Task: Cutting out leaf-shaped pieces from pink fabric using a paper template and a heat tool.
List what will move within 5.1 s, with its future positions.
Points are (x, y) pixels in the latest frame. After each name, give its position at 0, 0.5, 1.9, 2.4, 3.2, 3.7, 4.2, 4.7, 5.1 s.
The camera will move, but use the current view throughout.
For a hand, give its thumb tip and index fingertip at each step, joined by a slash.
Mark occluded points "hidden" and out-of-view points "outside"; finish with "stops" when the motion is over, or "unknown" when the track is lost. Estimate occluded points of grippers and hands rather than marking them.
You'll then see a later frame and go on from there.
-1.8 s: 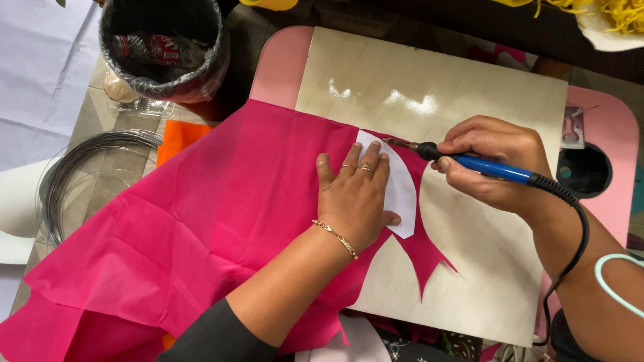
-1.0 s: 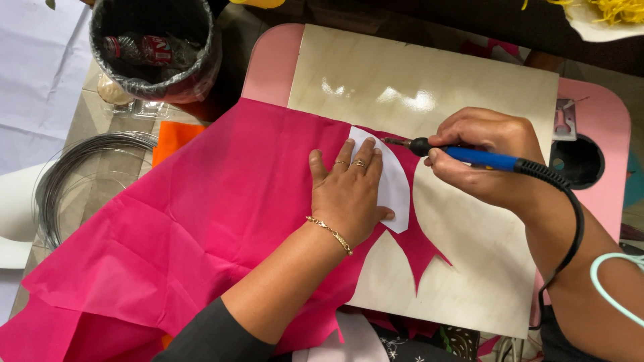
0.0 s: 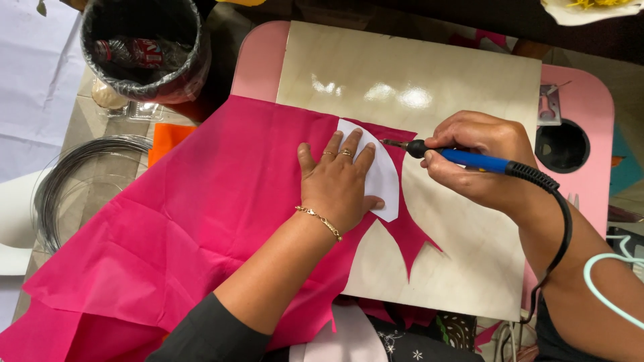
blue soldering iron: (460, 158) (466, 169) (470, 211) (467, 225) (463, 245) (458, 257) (455, 264) (451, 272) (449, 283)
left hand: (381, 205)/(370, 146) (380, 204)/(375, 148) (380, 205)/(383, 156) (380, 205)/(385, 162) (378, 203)/(386, 168) (381, 210)/(388, 174) stops
right hand: (428, 156)/(428, 149) (434, 167)/(436, 161) (440, 193)/(446, 191) (440, 206)/(444, 208) (438, 225)/(445, 224) (436, 235)/(442, 234) (435, 241)/(442, 241) (430, 247)/(439, 247) (429, 259)/(437, 256)

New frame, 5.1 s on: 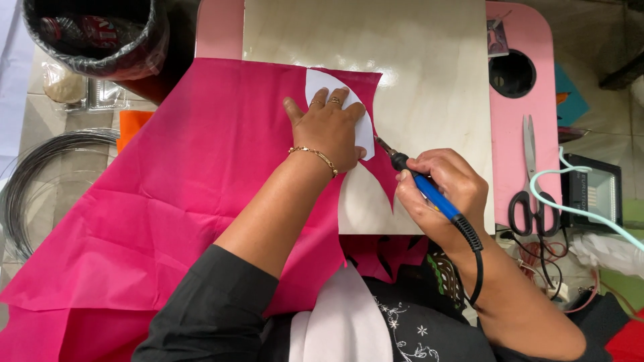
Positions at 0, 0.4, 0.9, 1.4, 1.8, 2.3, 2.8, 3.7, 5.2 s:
blue soldering iron: (426, 188) (425, 196) (424, 204) (423, 213) (422, 219) (443, 214) (480, 146) (461, 125) (466, 112)
right hand: (406, 170)/(412, 167) (405, 179)/(411, 176) (404, 188)/(411, 185) (402, 194)/(408, 191) (401, 200)/(409, 197) (416, 197)/(420, 196) (449, 147)/(448, 143) (429, 130)/(427, 132) (435, 120)/(433, 119)

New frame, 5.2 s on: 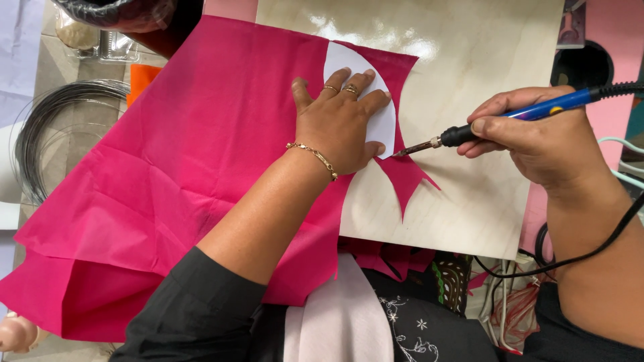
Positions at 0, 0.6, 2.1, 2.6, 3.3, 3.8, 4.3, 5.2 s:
blue soldering iron: (513, 119) (522, 115) (575, 72) (567, 73) stops
pointed pink fabric scrap: (406, 178) (406, 178) (406, 178) (400, 184) (431, 131) (440, 138) (447, 142) (447, 143)
left hand: (381, 151)/(384, 100) (381, 151)/(384, 100) (382, 152)/(385, 102) (378, 150)/(381, 105) (377, 151)/(379, 106) (377, 150)/(377, 103) (377, 149)/(363, 76) (373, 149)/(364, 92)
right hand: (472, 123)/(471, 121) (481, 119)/(482, 117) (599, 73)/(584, 53) (389, 226)/(391, 170) (421, 156)/(433, 123) (389, 111)/(387, 57) (370, 98)/(363, 41) (579, 77)/(558, 61)

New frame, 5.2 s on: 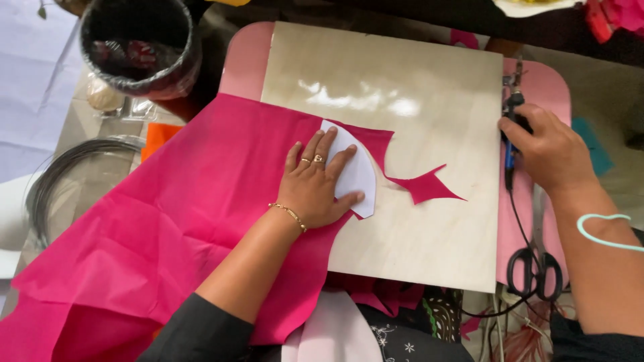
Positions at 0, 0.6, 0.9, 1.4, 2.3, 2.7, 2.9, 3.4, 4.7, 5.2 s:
blue soldering iron: (512, 131) (457, 163) (415, 139) (401, 118) (394, 113) (383, 112) (384, 112) (401, 120) (393, 118) (402, 121)
left hand: (360, 195)/(352, 148) (360, 193)/(334, 136) stops
right hand: (524, 136)/(505, 124) (431, 155)/(435, 149) (387, 135)/(392, 131) (375, 119)/(379, 115) (370, 114)/(375, 113) (357, 113)/(364, 112) (360, 115)/(364, 113) (377, 124)/(382, 119) (368, 122)/(374, 119) (377, 124)/(383, 119)

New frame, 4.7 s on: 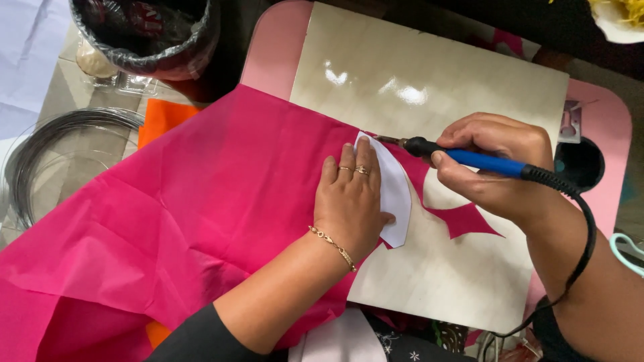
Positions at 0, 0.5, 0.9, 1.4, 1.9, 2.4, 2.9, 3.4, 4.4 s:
blue soldering iron: (468, 158) (479, 162) (477, 165) (484, 173) (490, 180) (496, 190) (501, 181) (540, 200) (469, 171)
pointed pink fabric scrap: (463, 220) (463, 220) (463, 220) (463, 220) (463, 220) (463, 220) (461, 215) (444, 193) (453, 236)
right hand: (433, 155)/(441, 152) (444, 159)/(452, 154) (444, 160)/(452, 160) (450, 168)/(459, 166) (457, 173)/(464, 172) (462, 184)/(471, 182) (465, 171)/(478, 171) (490, 188)/(509, 193) (434, 160)/(445, 156)

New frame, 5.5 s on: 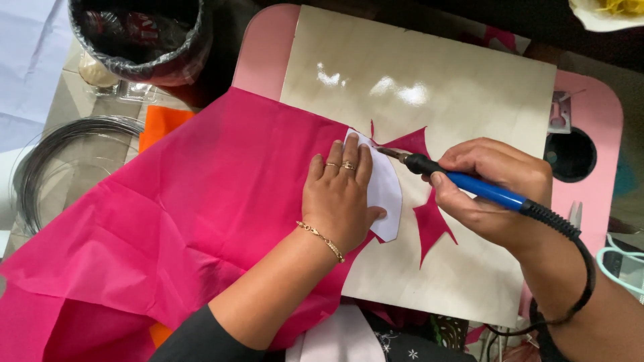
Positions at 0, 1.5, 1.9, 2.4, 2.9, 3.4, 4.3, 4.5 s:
pointed pink fabric scrap: (431, 221) (431, 221) (431, 221) (431, 221) (435, 248) stops

